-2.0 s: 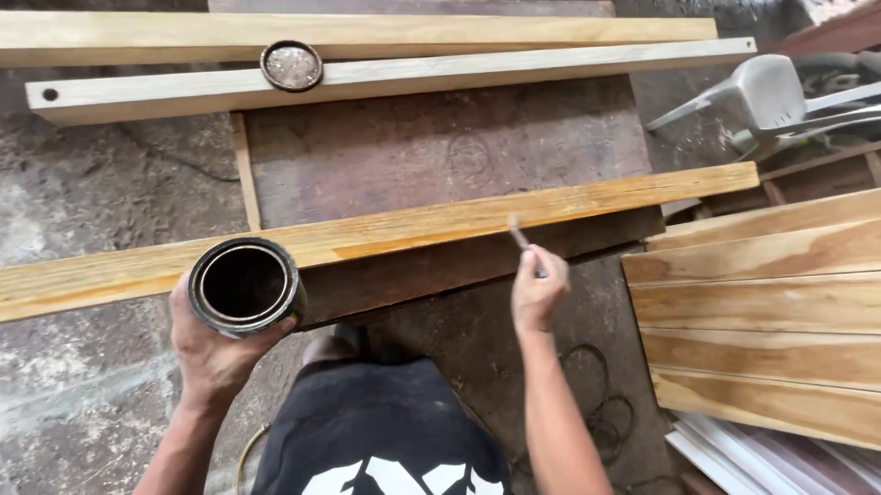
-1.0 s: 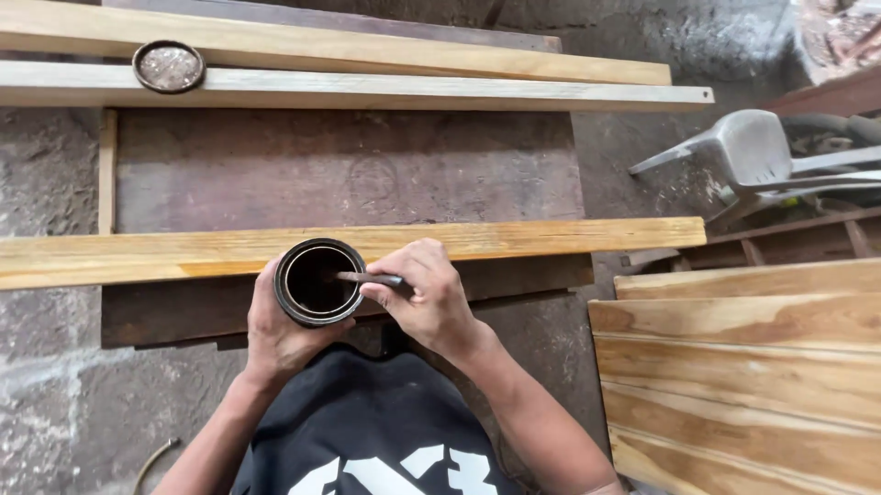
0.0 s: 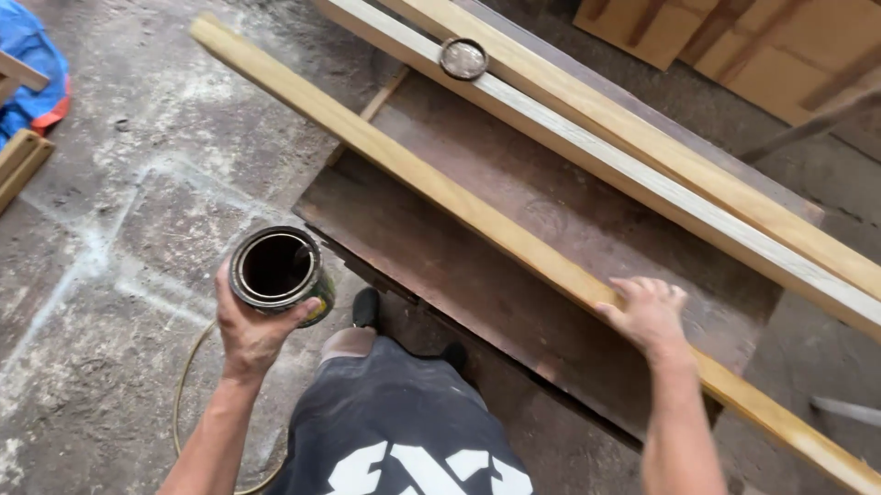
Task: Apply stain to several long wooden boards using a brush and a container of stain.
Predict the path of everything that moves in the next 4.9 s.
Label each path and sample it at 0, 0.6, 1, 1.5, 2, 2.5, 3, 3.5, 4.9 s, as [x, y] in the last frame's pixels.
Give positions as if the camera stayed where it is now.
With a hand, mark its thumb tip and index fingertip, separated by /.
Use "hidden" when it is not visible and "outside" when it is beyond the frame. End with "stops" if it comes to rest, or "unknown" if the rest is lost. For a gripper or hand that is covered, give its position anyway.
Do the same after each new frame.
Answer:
open can of wood stain: [281, 272] [300, 264] [321, 272] [309, 281] [325, 275] [441, 288] [539, 318] [610, 328] [599, 353]
small paintbrush: [299, 258] [334, 257] [357, 256] [333, 271] [346, 268] [472, 289] [601, 357] [740, 426] outside
long yellow stained board: [509, 238] [486, 241] [497, 216] [501, 195] [519, 189] [537, 219] stops
left hand: [320, 304]/[251, 247] [336, 301]/[314, 265] [362, 309]/[311, 248] [349, 321]/[281, 257] [358, 318]/[290, 252] [450, 319]/[423, 248] [532, 354]/[542, 280] [631, 385]/[645, 310] [680, 414]/[663, 344]
right hand: [600, 304]/[615, 279] [559, 267]/[563, 245] [584, 263]/[574, 247] [543, 230]/[555, 198] [524, 223]/[549, 188] [465, 298]/[472, 284] [604, 362]/[613, 361] [770, 448]/[777, 444] outside

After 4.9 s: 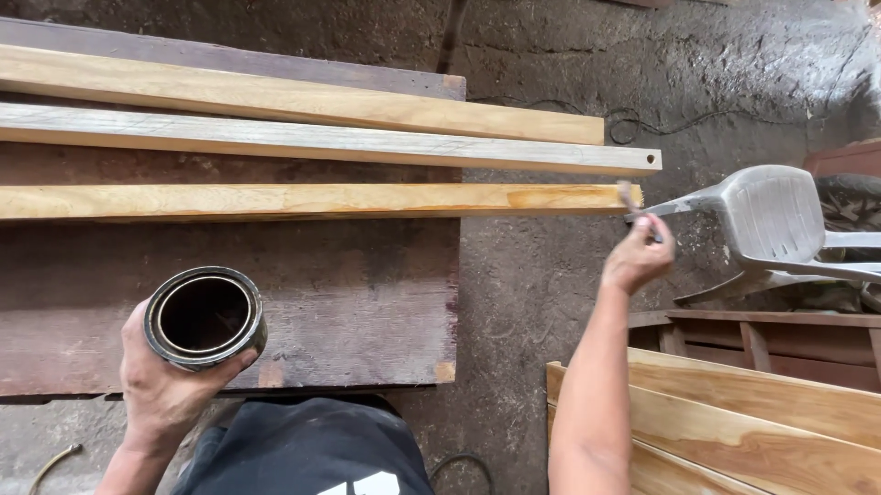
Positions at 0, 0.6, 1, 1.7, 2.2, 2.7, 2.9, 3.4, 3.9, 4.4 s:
open can of wood stain: [205, 319] [214, 311] [211, 327] [211, 302] [142, 290] [87, 287] stops
small paintbrush: [639, 213] [590, 226] [645, 229] [343, 262] [71, 315] [60, 306] [59, 313] [31, 301] [16, 300] [24, 303]
left hand: [250, 353]/[166, 293] [257, 349]/[177, 292] [255, 354]/[173, 301] [226, 340]/[123, 294] [128, 348]/[35, 268] outside outside outside outside outside
right hand: [641, 219]/[646, 216] [599, 238]/[602, 233] [646, 236]/[654, 232] [351, 285]/[357, 269] [37, 333]/[38, 314] [18, 317]/[24, 299] [23, 323]/[24, 306] outside stops

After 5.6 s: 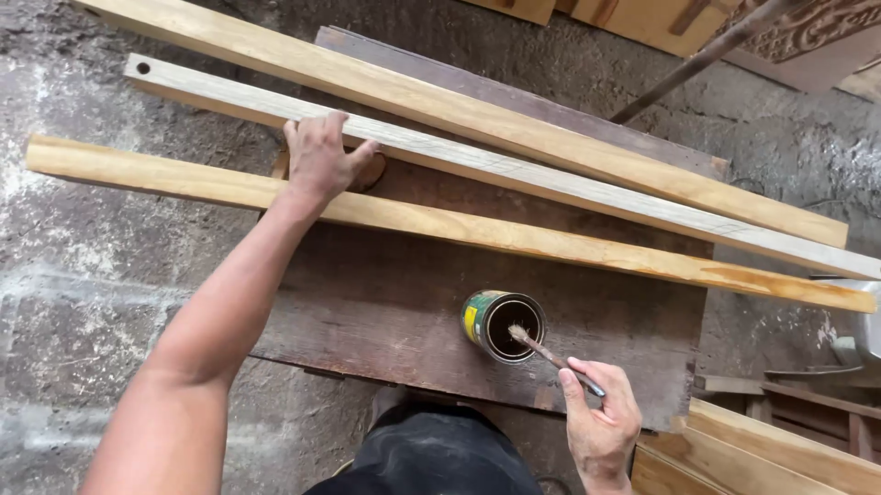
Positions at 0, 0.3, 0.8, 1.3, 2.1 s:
small paintbrush: [556, 360] [556, 357] [551, 353] [490, 374] [490, 374]
long pale board with end holes: [516, 173] [509, 169] [471, 161] [456, 113] [423, 252]
left hand: [378, 149]/[348, 120] [434, 167]/[430, 128] [474, 170]/[484, 158] [423, 123]/[438, 111] [281, 490]/outside
right hand: [564, 373]/[575, 360] [564, 370]/[574, 357] [557, 367]/[570, 354] [571, 332]/[634, 307] [707, 458]/[747, 443]

